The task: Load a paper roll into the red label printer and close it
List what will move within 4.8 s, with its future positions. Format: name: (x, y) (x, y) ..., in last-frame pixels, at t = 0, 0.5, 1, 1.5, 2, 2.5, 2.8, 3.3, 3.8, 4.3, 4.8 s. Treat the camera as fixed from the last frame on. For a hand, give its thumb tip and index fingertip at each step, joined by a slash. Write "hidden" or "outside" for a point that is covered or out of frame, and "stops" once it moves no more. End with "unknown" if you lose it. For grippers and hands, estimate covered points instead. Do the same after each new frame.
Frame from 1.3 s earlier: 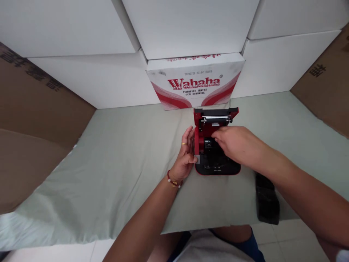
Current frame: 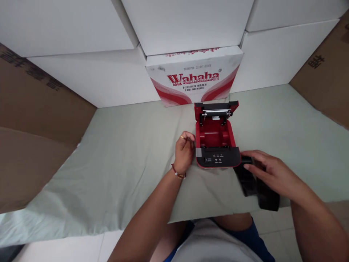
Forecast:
black paper roll with white core: (245, 166) (248, 175) stops
black paper roll with white core: (268, 194) (265, 161) (235, 145) (211, 131) (210, 132) (212, 137) (212, 137) hidden hidden hidden hidden
left hand: (197, 136)/(192, 140) (195, 147)/(191, 149) (194, 147)/(193, 148) (195, 145)/(194, 146) (192, 146)/(194, 147) (216, 174)/(225, 169) (218, 170)/(229, 165) (218, 170)/(227, 166) (194, 150)/(190, 133) (197, 141)/(187, 115) (199, 150)/(187, 118)
right hand: (248, 162)/(242, 155) (262, 163)/(256, 155) unknown

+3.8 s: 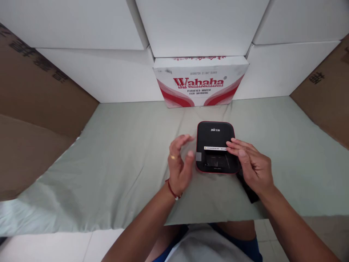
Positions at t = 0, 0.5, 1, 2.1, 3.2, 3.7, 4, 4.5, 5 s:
black paper roll with white core: (248, 188) (248, 188) (248, 188) (248, 188) (248, 188) (240, 180) (261, 192) (213, 143) (212, 135)
black paper roll with white core: hidden hidden hidden (210, 139) hidden (267, 196) stops
left hand: (194, 155)/(192, 137) (197, 146)/(189, 119) (199, 155)/(190, 122) (191, 145)/(195, 145) (201, 142)/(197, 128) stops
right hand: (239, 152)/(225, 150) (234, 158)/(222, 151) (233, 174)/(217, 166) (217, 139)/(216, 138) unknown

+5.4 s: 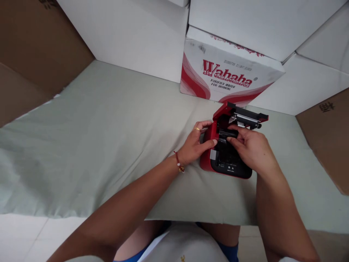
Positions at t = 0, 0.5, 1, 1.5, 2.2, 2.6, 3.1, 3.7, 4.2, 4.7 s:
black paper roll with white core: (227, 135) (225, 142) (225, 142) (225, 142) (225, 142) (225, 142) (225, 142) (225, 142) (223, 140) (224, 138)
left hand: (218, 141)/(214, 125) (216, 140)/(212, 127) (236, 183)/(241, 183) (226, 178)/(243, 185) (222, 161)/(234, 146) (216, 146)/(223, 140) (215, 153)/(209, 116) (213, 152)/(213, 120) stops
right hand: (230, 138)/(226, 129) (232, 151)/(225, 147) (243, 179)/(236, 172) (280, 121)/(266, 105) (258, 160)/(243, 154) (262, 158)/(245, 153) (244, 187)/(235, 174) (250, 150)/(239, 149) (227, 143)/(224, 139) (227, 139)/(227, 135)

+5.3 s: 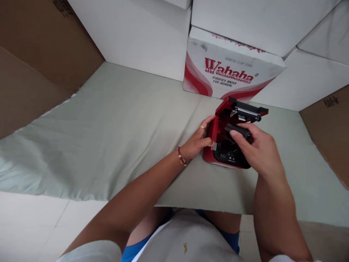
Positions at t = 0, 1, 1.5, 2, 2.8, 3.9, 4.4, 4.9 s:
black paper roll with white core: (238, 132) (257, 187) stops
black paper roll with white core: hidden (270, 167) (287, 168) (230, 131) (227, 136) stops
left hand: (216, 144)/(217, 117) (213, 144)/(217, 117) (213, 144)/(217, 117) (214, 144)/(217, 117) (216, 143)/(215, 117) (225, 169)/(236, 164) (216, 144)/(227, 128) (215, 143)/(219, 135)
right hand: (233, 131)/(235, 127) (269, 168)/(267, 162) (277, 177)/(273, 162) (232, 134)/(230, 125) (238, 172)/(232, 161) (281, 141)/(260, 130) (260, 151)/(248, 146) (258, 154)/(246, 149)

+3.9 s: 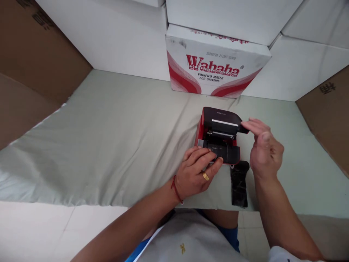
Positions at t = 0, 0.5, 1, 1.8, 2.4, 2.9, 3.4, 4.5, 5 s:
black paper roll with white core: (215, 133) (215, 133) (215, 133) (215, 133) (215, 133) (216, 130) (214, 129) (224, 139) (260, 162)
left hand: (212, 167)/(222, 161) (198, 142)/(209, 125) (200, 141)/(203, 132) (202, 142)/(204, 112) (203, 147)/(201, 117) (202, 145)/(202, 117) (201, 136)/(201, 118) stops
right hand: (265, 134)/(245, 125) (247, 146)/(234, 141) (245, 149)/(233, 145) (238, 169)/(223, 160) (238, 169)/(226, 166) (225, 131)/(221, 129) (224, 131)/(219, 123) (232, 143)/(227, 132) (264, 159)/(259, 151)

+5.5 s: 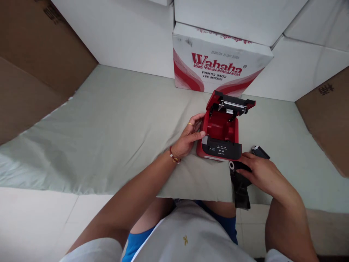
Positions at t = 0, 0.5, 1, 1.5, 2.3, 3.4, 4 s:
black paper roll with white core: (239, 167) (229, 129) (217, 123) (219, 130) (219, 130) hidden hidden
left hand: (205, 133)/(205, 116) (205, 134)/(206, 116) (206, 134)/(206, 116) (211, 154)/(215, 144) (219, 161)/(225, 159) (206, 138)/(210, 126) (207, 137)/(206, 111)
right hand: (241, 168)/(231, 161) (230, 133)/(226, 121) (220, 126)/(216, 119) (232, 157)/(222, 153) (261, 110)/(248, 105) (245, 153)/(229, 141) (238, 162)/(229, 152)

